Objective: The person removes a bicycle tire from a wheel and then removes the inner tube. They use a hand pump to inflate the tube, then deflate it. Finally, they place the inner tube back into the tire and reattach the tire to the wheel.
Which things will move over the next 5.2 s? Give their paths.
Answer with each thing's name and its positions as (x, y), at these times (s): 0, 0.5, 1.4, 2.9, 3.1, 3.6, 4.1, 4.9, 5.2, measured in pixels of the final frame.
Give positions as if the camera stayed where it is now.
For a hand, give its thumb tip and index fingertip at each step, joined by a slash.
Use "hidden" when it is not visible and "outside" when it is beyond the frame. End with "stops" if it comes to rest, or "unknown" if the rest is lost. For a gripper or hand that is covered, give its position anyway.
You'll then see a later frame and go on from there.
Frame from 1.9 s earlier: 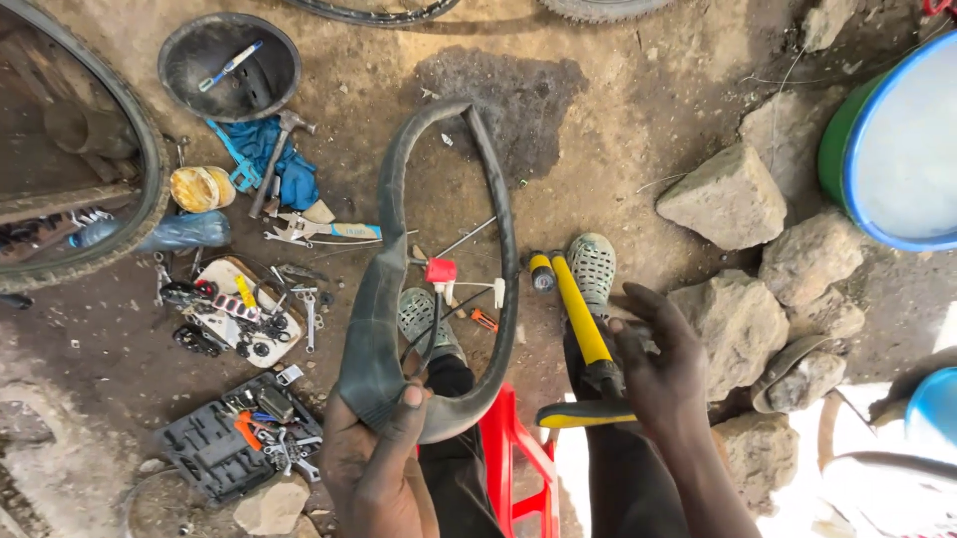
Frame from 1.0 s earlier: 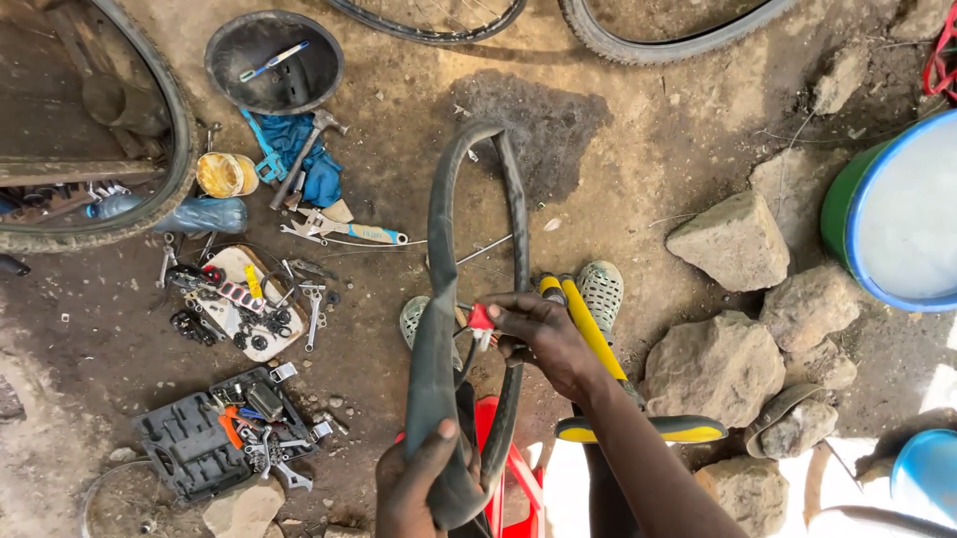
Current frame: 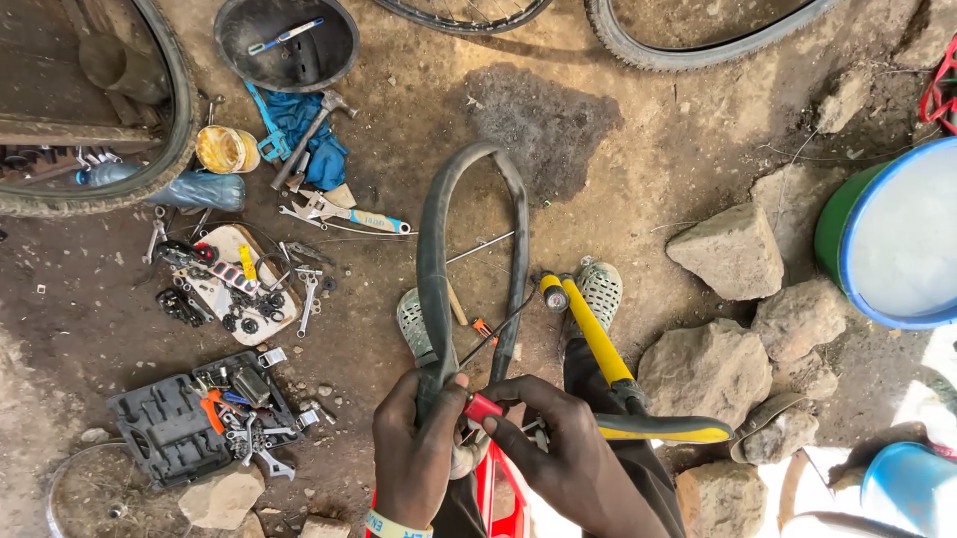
black rubber inner tube: (437, 329) (439, 331) (354, 319) (395, 290) (419, 271) (471, 291) (459, 375) (512, 323) (512, 338)
yellow hand pump with hose: (595, 335) (599, 339) (596, 334) (570, 136) (589, 130) (580, 134) (584, 178) stops
left hand: (459, 379)/(458, 401) (461, 375)/(465, 395) (373, 350)/(386, 368) (426, 303)/(429, 305) (441, 285)/(441, 282) (460, 280)/(475, 269) (419, 329)/(426, 314) (497, 312)/(502, 276) (546, 356)/(541, 324)
right hand: (485, 417)/(485, 408) (512, 391)/(512, 419) (523, 424)/(544, 450) (583, 196)/(582, 202) (606, 204)/(611, 197) (593, 208)/(595, 190) (489, 437)/(489, 392) (544, 339)/(551, 329) (577, 357)/(580, 351)

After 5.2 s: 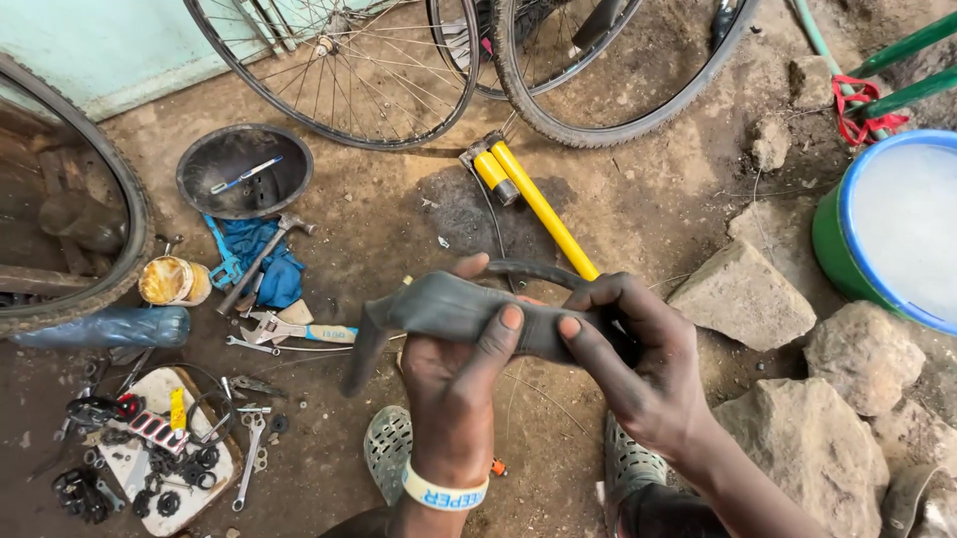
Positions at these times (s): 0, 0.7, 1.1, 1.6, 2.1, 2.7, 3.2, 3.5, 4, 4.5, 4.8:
black rubber inner tube: (464, 311) (450, 334) (450, 322) (452, 319) (453, 317) (465, 322) (459, 321) (461, 322) (455, 316) (449, 314) (446, 316)
left hand: (514, 314)/(501, 280) (508, 347)/(478, 282) (502, 346)/(487, 288) (502, 336)/(490, 319) (509, 339)/(482, 272) (520, 349)/(472, 260) (506, 347)/(465, 263) (515, 356)/(477, 266) (502, 345)/(478, 271) (490, 341)/(463, 260) (492, 347)/(471, 278)
right hand: (568, 326)/(572, 322) (559, 342)/(547, 346) (543, 340)/(536, 339) (529, 348)/(529, 350) (530, 348)/(531, 353) (524, 352)/(538, 354) (519, 350)/(519, 350) (522, 352)/(529, 357) (532, 342)/(535, 355) (525, 341)/(522, 340) (509, 355)/(505, 347)

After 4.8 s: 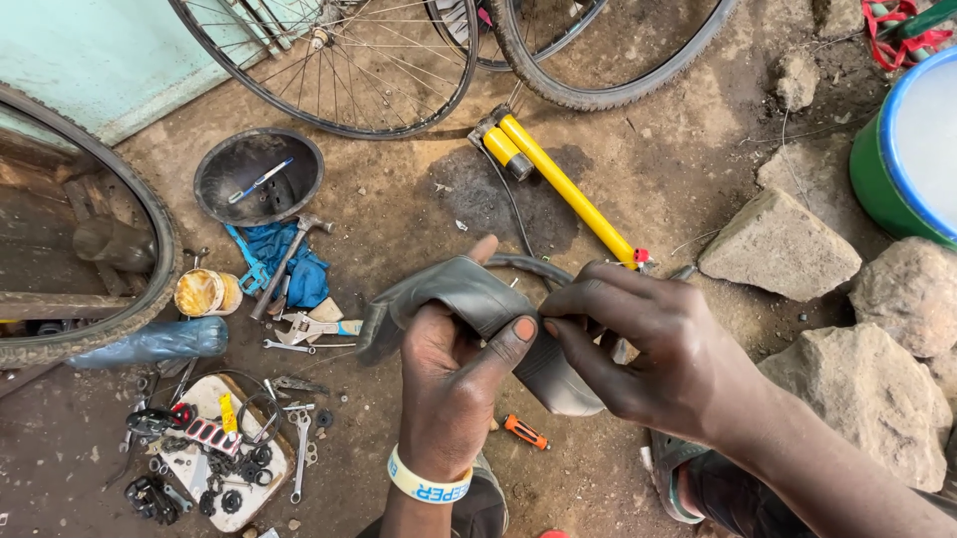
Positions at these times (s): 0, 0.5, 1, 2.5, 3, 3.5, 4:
left hand: (529, 323)/(498, 254) (534, 328)/(521, 280) (526, 327)/(523, 308) (519, 321)/(484, 242) (514, 321)/(486, 246) (504, 311)/(495, 260) (507, 292)/(510, 287)
right hand: (549, 329)/(544, 321) (557, 331)/(569, 326) (563, 313)/(563, 323) (566, 314)/(573, 325) (539, 332)/(552, 321) (547, 321)/(550, 301) (554, 314)/(570, 322)

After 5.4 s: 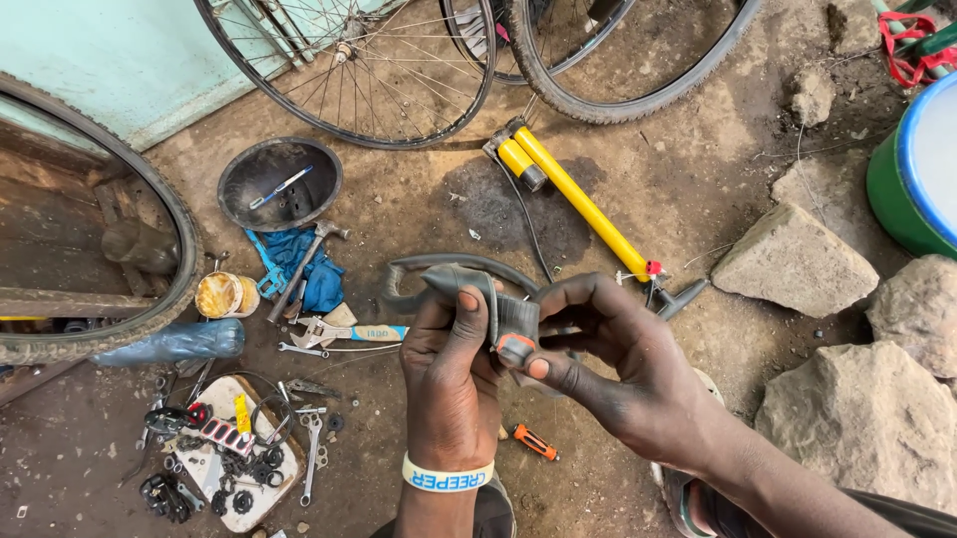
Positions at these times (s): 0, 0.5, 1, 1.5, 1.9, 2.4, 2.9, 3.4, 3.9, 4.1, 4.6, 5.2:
black rubber inner tube: (501, 306) (495, 307) (488, 318) (496, 299) (489, 303) (470, 329) (486, 284) (491, 303) (481, 313) (508, 326) (505, 308) (476, 316)
left hand: (470, 294)/(484, 306) (459, 290)/(473, 284) (433, 287)/(449, 269) (448, 284)/(461, 264) (510, 301)/(514, 295) (370, 297)/(386, 265) (498, 297)/(516, 290) (493, 298)/(509, 304) (497, 301)/(488, 290) (501, 299)/(499, 304) (509, 299)/(511, 296) (492, 297)/(457, 265)
right hand: (530, 369)/(539, 323) (529, 365)/(534, 354) (535, 355)/(564, 375) (560, 318)/(586, 326) (524, 374)/(573, 388) (519, 333)/(521, 338) (543, 340)/(537, 322) (535, 328)/(554, 342) (525, 356)/(534, 326) (547, 311)/(548, 354) (549, 317)/(546, 340) (526, 336)/(539, 339)

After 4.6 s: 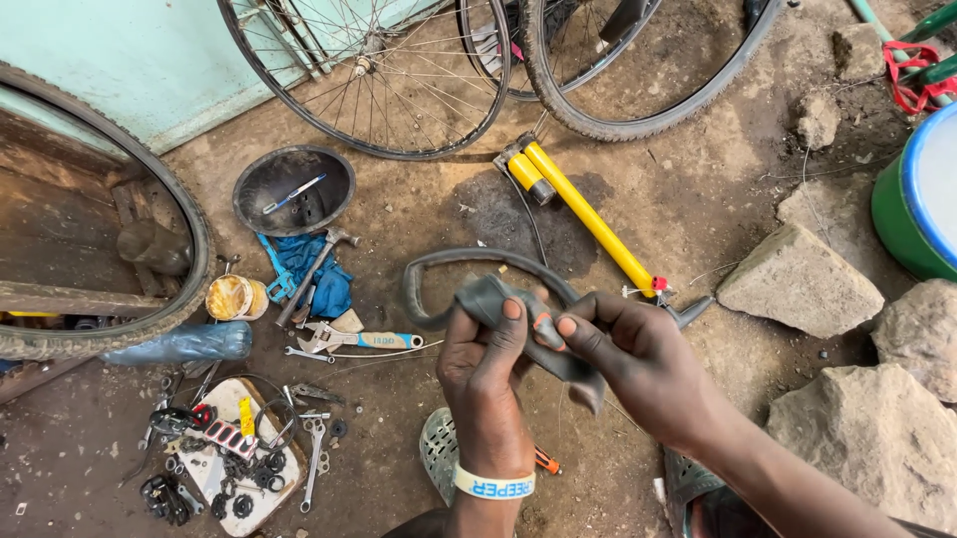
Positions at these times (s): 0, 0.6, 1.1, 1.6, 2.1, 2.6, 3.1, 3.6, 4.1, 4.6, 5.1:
black rubber inner tube: (516, 317) (487, 324) (500, 307) (510, 324) (510, 315) (496, 305) (504, 303) (507, 304) (508, 304) (506, 297) (499, 291)
left hand: (520, 308)/(521, 305) (503, 306)/(469, 274) (505, 317)/(470, 261) (496, 304)/(465, 275) (502, 295)/(482, 293) (517, 305)/(505, 305) (537, 309)/(523, 305) (521, 304)/(518, 302) (525, 304)/(520, 301) (539, 318)/(520, 295) (531, 312)/(514, 293)
right hand: (558, 326)/(555, 349) (536, 344)/(548, 348) (541, 324)/(556, 341) (544, 329)/(547, 338) (564, 309)/(575, 319) (542, 336)/(547, 314) (557, 328)/(560, 329) (560, 325)/(558, 332) (562, 321)/(559, 329) (566, 317)/(568, 316) (578, 332)/(540, 323)

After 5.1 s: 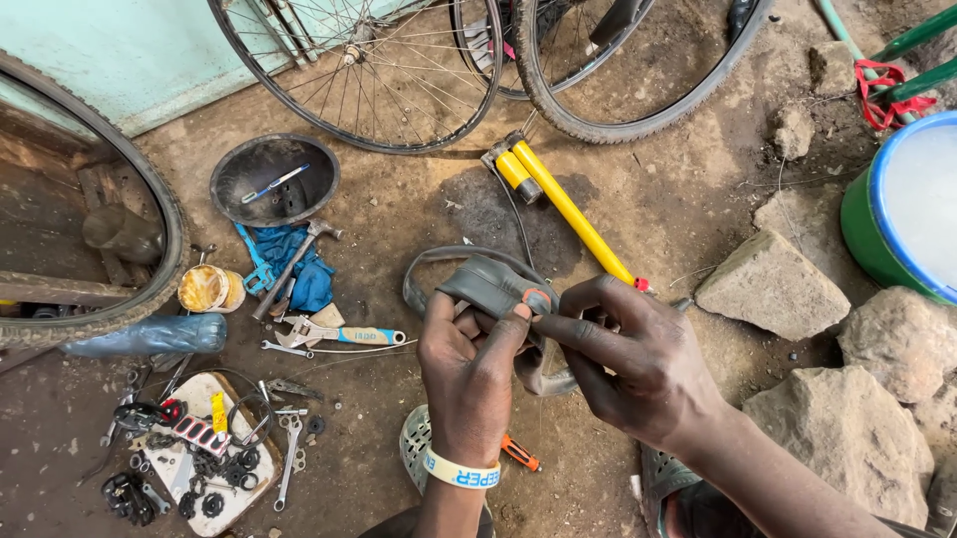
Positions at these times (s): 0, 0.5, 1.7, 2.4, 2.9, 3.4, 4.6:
black rubber inner tube: (493, 287) (494, 288) (505, 287) (500, 288) (486, 286) (498, 289) (522, 303)
left hand: (525, 308)/(508, 289) (526, 312)/(510, 298) (548, 330)/(516, 303) (537, 332)/(508, 308) (525, 317)/(498, 306) (518, 333)/(504, 323) (538, 353)/(517, 335)
right hand: (571, 330)/(534, 319) (549, 330)/(550, 321) (564, 325)/(566, 325) (561, 324)/(555, 325) (561, 346)/(526, 324) (535, 345)/(551, 321) (552, 353)/(555, 347)

